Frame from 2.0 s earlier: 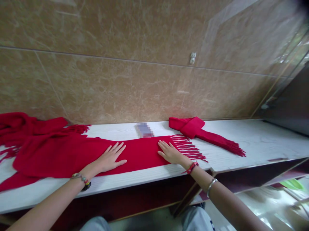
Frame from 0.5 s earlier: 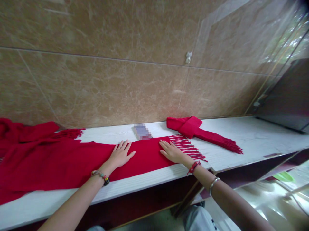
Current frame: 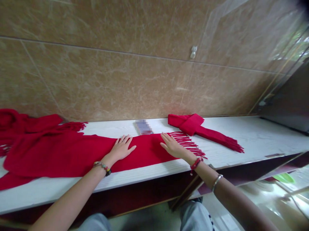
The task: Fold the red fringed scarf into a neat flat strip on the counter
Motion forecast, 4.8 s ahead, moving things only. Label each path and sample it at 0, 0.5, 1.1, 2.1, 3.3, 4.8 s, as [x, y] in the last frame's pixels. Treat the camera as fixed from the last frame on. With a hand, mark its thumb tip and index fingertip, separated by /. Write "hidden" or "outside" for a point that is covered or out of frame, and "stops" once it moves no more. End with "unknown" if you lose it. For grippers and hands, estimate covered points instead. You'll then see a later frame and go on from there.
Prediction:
red fringed scarf: [82, 155] [80, 156] [78, 155] [72, 148] [70, 153] [119, 148]
right hand: [161, 144]/[160, 135] [159, 151]/[156, 143] [156, 139]/[156, 133] [153, 143]/[150, 141] [140, 166]/[141, 168] [202, 144]/[198, 147]

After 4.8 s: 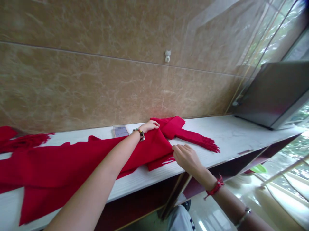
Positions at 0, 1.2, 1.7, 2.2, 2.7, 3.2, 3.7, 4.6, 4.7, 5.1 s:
red fringed scarf: [84, 164] [100, 166] [95, 166] [84, 173] [87, 173] [91, 169] [97, 163] [83, 174] [83, 174] [87, 169]
left hand: [158, 128]/[160, 127] [71, 149]/[66, 141] [41, 161]/[43, 152] unknown
right hand: [177, 150]/[174, 153] [148, 156]/[144, 147] [137, 154]/[135, 146] [104, 170]/[99, 161] [105, 168]/[102, 161] [105, 167]/[103, 160] stops

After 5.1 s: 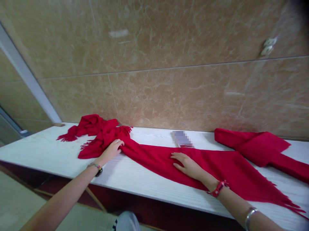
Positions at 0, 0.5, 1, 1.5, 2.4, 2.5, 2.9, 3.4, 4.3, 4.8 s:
red fringed scarf: [157, 160] [158, 156] [153, 164] [154, 164] [160, 164] [159, 164] [168, 164] [169, 163] [177, 165] [161, 157]
left hand: [119, 149]/[124, 146] [104, 139]/[108, 131] [111, 150]/[121, 137] [134, 159]/[142, 153] [133, 168]/[135, 170] [132, 165]/[135, 166] [155, 174]/[161, 172] [161, 176]/[164, 178] [175, 172]/[173, 173] [187, 185]/[196, 175]
right hand: [174, 164]/[169, 158] [174, 163]/[169, 158] [175, 164]/[170, 158] [175, 164]/[169, 160] [189, 184]/[181, 181] [194, 183]/[184, 174] [207, 186]/[200, 183] [223, 192]/[214, 191] [222, 185]/[212, 180] [213, 182]/[206, 165]

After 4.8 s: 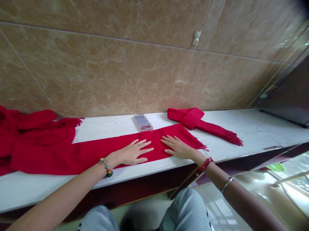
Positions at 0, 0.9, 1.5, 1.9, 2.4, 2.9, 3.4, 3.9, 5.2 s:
red fringed scarf: [121, 145] [119, 150] [117, 141] [114, 143] [134, 135] [129, 132] [132, 142] [123, 117] [110, 144]
left hand: [146, 161]/[153, 150] [129, 133]/[127, 133] [130, 161]/[142, 151] [137, 153]/[144, 147] [128, 131]/[134, 131] [119, 128]/[124, 129] [117, 145]/[128, 145] [108, 112]/[112, 115] [160, 144]/[161, 136]
right hand: [165, 151]/[160, 141] [159, 138]/[157, 129] [155, 146]/[151, 142] [158, 148]/[150, 145] [164, 141]/[157, 137] [168, 147]/[163, 138] [186, 147]/[175, 146] [187, 98]/[181, 100] [174, 139]/[170, 131]

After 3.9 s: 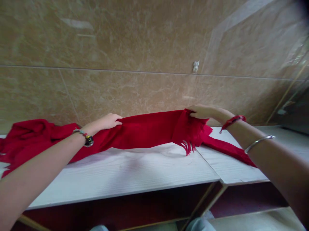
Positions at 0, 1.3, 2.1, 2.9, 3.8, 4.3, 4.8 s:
red fringed scarf: [133, 131] [120, 155] [124, 153] [113, 152] [127, 154] [123, 161] [114, 166]
left hand: [121, 127]/[124, 128] [166, 158]/[167, 151] [178, 140]/[178, 140] [162, 139]/[162, 141] [182, 145]/[182, 135] [116, 157]/[118, 149] [120, 154]/[118, 151]
right hand: [190, 114]/[185, 116] [180, 154]/[176, 146] [188, 142]/[184, 139] [178, 150]/[172, 147] [226, 124]/[220, 124] [167, 162]/[163, 152] [167, 156]/[166, 146]

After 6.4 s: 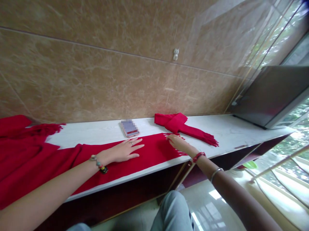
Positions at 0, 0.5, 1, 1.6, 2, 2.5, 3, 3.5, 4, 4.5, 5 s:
red fringed scarf: [77, 160] [83, 163] [80, 163] [78, 164] [81, 162] [83, 161] [82, 162] [79, 161] [85, 170] [82, 174] [82, 172]
left hand: [137, 157]/[142, 147] [141, 158]/[146, 149] [140, 161]/[146, 151] [140, 160]/[146, 151] [140, 159]/[145, 150] [139, 158]/[144, 150] [136, 162]/[143, 153] [134, 161]/[142, 152] [138, 144]/[139, 142] [132, 141]/[134, 141] [134, 136]/[137, 135]
right hand: [171, 141]/[167, 141] [177, 138]/[172, 135] [173, 142]/[171, 135] [175, 146]/[171, 139] [189, 143]/[182, 137] [194, 144]/[190, 143] [174, 138]/[174, 135] [178, 138]/[176, 138] [148, 166]/[144, 163] [147, 166]/[140, 165] [143, 160]/[142, 163]

